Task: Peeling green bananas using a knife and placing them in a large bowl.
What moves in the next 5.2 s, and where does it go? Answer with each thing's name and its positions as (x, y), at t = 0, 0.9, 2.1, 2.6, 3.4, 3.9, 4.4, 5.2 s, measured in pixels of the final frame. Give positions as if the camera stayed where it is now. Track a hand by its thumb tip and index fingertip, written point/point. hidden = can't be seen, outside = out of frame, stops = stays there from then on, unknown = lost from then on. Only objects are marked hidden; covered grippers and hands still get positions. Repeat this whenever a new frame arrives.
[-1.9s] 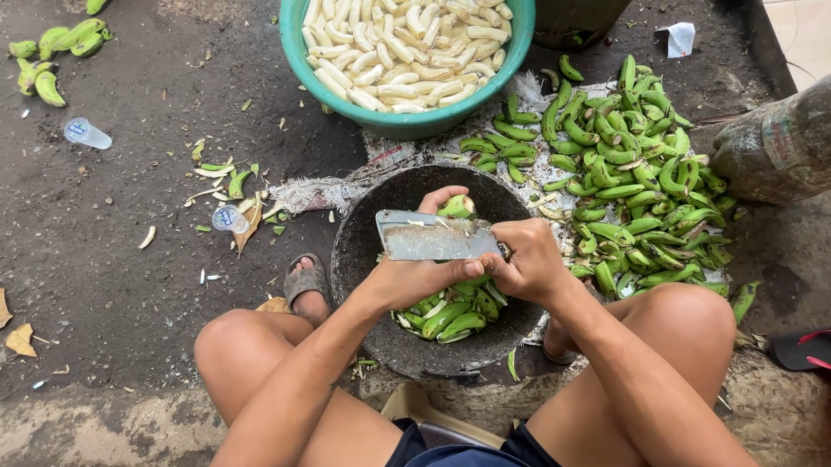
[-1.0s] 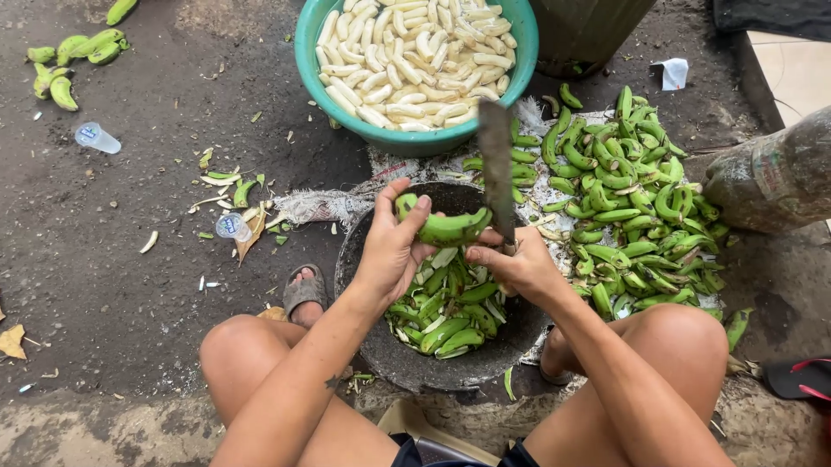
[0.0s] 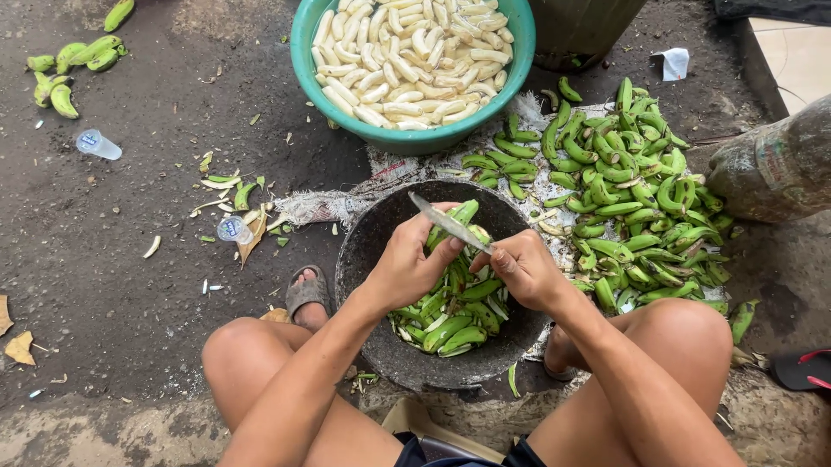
cleaver-style knife: (453, 226) (442, 233) (446, 230) (444, 226) (430, 229) (427, 232) (432, 248) (468, 198)
green banana: (449, 226) (450, 238) (385, 205) (396, 204) (395, 203) (395, 203) (405, 210) (398, 194)
left hand: (456, 237)/(459, 210) (454, 251)/(469, 236) (406, 211)/(397, 187) (404, 206)/(410, 191) (360, 179)/(386, 173) (367, 170)/(394, 173) (390, 176)/(415, 186) (392, 176)/(402, 167)
right hand: (497, 247)/(474, 275) (483, 245)/(504, 278) (485, 252)/(468, 301) (479, 246)/(471, 282) (468, 250)/(476, 283) (471, 248)/(482, 288) (472, 257)/(499, 284) (499, 235)/(458, 271)

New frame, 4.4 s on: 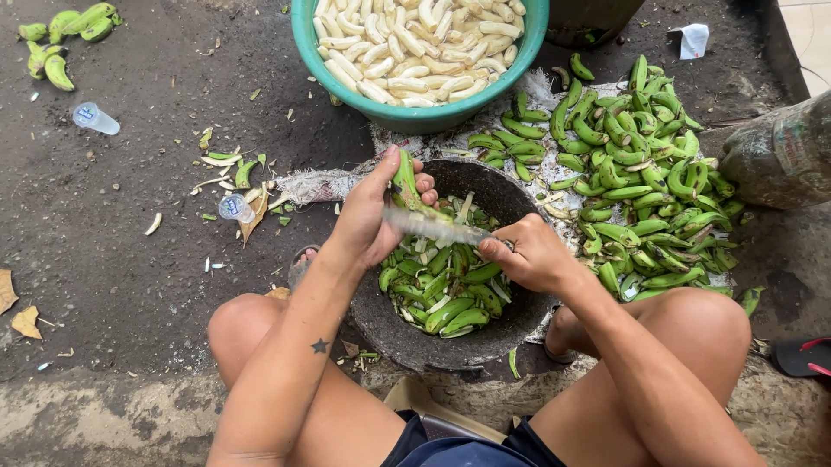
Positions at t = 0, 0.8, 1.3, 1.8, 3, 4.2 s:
cleaver-style knife: (436, 228) (474, 176) (454, 199) (455, 201) (446, 201) (438, 194)
green banana: (409, 188) (402, 171) (392, 166) (391, 167) (394, 180) (411, 189)
left hand: (394, 152)/(419, 163) (396, 151)/(406, 142) (409, 165)/(410, 143) (412, 166)/(410, 147) (412, 186)/(406, 155) (376, 159)/(409, 154)
right hand: (477, 238)/(504, 266) (506, 215)/(462, 252) (496, 225)/(466, 264) (498, 227)/(471, 266) (484, 233)/(469, 277) (477, 223)/(462, 276)

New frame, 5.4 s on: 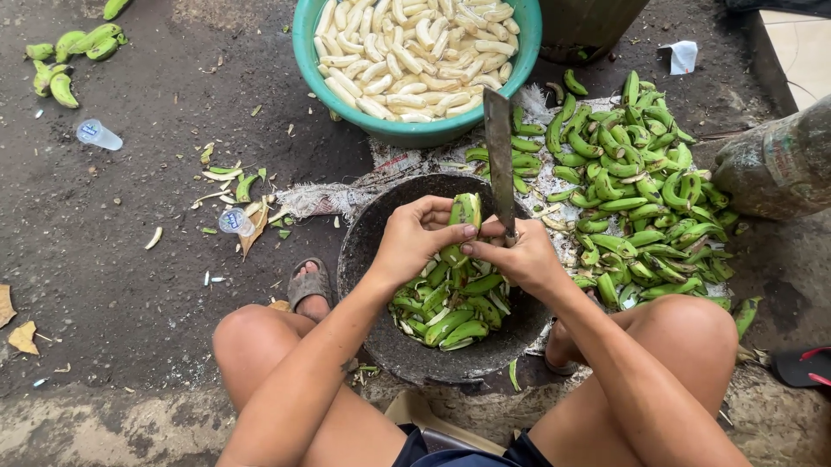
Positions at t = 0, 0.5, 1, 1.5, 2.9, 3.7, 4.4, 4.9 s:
cleaver-style knife: (500, 160) (495, 166) (501, 151) (500, 157) (522, 142) (439, 225) (442, 217) (447, 223)
green banana: (462, 224) (446, 211) (471, 229) (467, 225) (433, 212) (384, 192) (381, 179) (387, 185)
left hand: (478, 233)/(465, 208) (443, 214)/(441, 186) (468, 229)/(466, 201) (474, 239)/(466, 206) (450, 212)/(435, 190) (397, 188)/(394, 173) (374, 170)/(390, 158) (386, 179)/(402, 167)
right hand: (456, 241)/(467, 240) (470, 234)/(471, 217) (469, 232)/(466, 231) (484, 228)/(488, 246) (511, 207)/(480, 225) (478, 251)/(454, 298) (492, 242)/(485, 285) (494, 242)/(496, 289)

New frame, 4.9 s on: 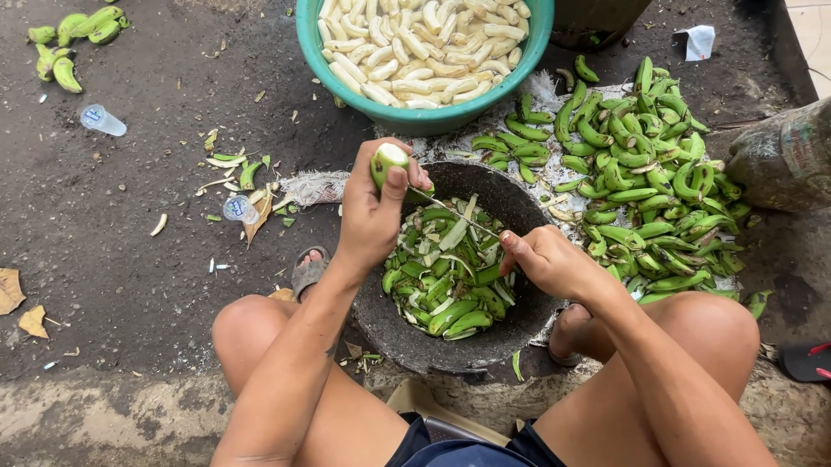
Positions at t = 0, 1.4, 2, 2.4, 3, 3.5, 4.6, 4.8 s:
cleaver-style knife: (456, 213) (532, 149) (532, 138) (552, 126) (561, 126) (430, 229) (436, 210) (460, 175)
green banana: (396, 173) (434, 205) (479, 238) (472, 237) (482, 243) (440, 220) (445, 226) (446, 228)
left hand: (395, 167)/(412, 154) (435, 174)/(434, 171) (478, 206)/(473, 199) (473, 201)/(477, 201) (481, 211)/(491, 209) (429, 183)/(454, 188) (436, 190)/(455, 189) (438, 187)/(462, 182)
right hand: (503, 233)/(504, 280) (494, 236)/(489, 229) (482, 228)/(486, 206) (493, 219)/(488, 204) (501, 220)/(491, 211) (468, 254)/(508, 245) (469, 235)/(517, 242) (495, 210)/(528, 233)

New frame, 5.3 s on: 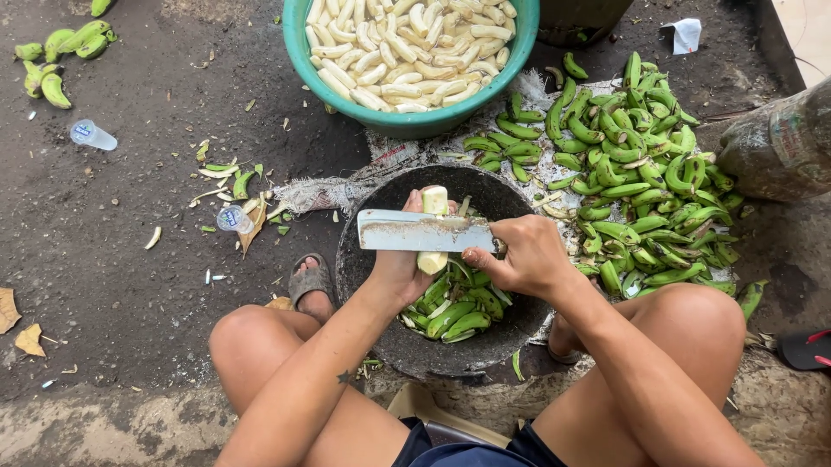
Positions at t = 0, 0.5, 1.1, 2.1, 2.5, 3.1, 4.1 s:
cleaver-style knife: (427, 233) (469, 176) (450, 210) (447, 209) (431, 206) (448, 200) (443, 221)
green banana: (434, 230) (430, 227) (383, 182) (397, 200) (397, 193) (400, 199) (384, 189)
left hand: (416, 198)/(437, 196) (418, 183)/(432, 184) (397, 181)/(400, 161) (399, 196)/(419, 186) (382, 183)/(401, 170) (394, 185)/(414, 174) (396, 196)/(408, 174)
right hand: (466, 256)/(513, 256) (514, 209)/(471, 253) (497, 236)/(467, 285) (495, 229)/(482, 256) (475, 238)/(467, 275) (497, 215)/(486, 248) (488, 248)/(466, 290)

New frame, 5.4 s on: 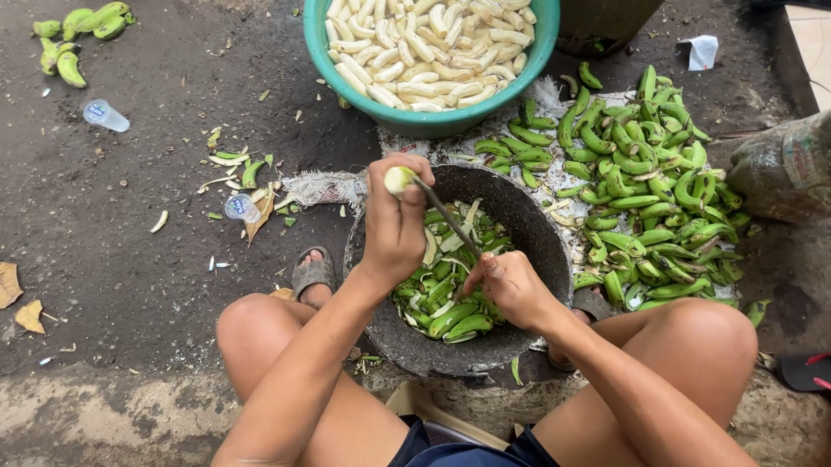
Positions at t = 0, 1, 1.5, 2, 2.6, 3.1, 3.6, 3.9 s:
cleaver-style knife: (448, 218) (431, 213) (430, 209) (435, 208) (443, 211) (487, 162) (489, 171) (591, 131)
green banana: (401, 184) (408, 187) (413, 192) (418, 200) (420, 197) (453, 220) (453, 221) (453, 227)
left hand: (406, 193)/(424, 174) (377, 163)/(409, 171) (372, 162)/(405, 167) (380, 167)/(419, 176) (390, 159)/(426, 177) (435, 180)/(468, 208) (432, 185)/(470, 209) (431, 189)/(468, 215)
right hand: (484, 251)/(465, 293) (470, 239)/(476, 276) (471, 242)/(466, 280) (477, 239)/(459, 283) (487, 234)/(466, 284) (460, 250)/(461, 231) (465, 248)/(464, 237) (505, 209)/(500, 238)

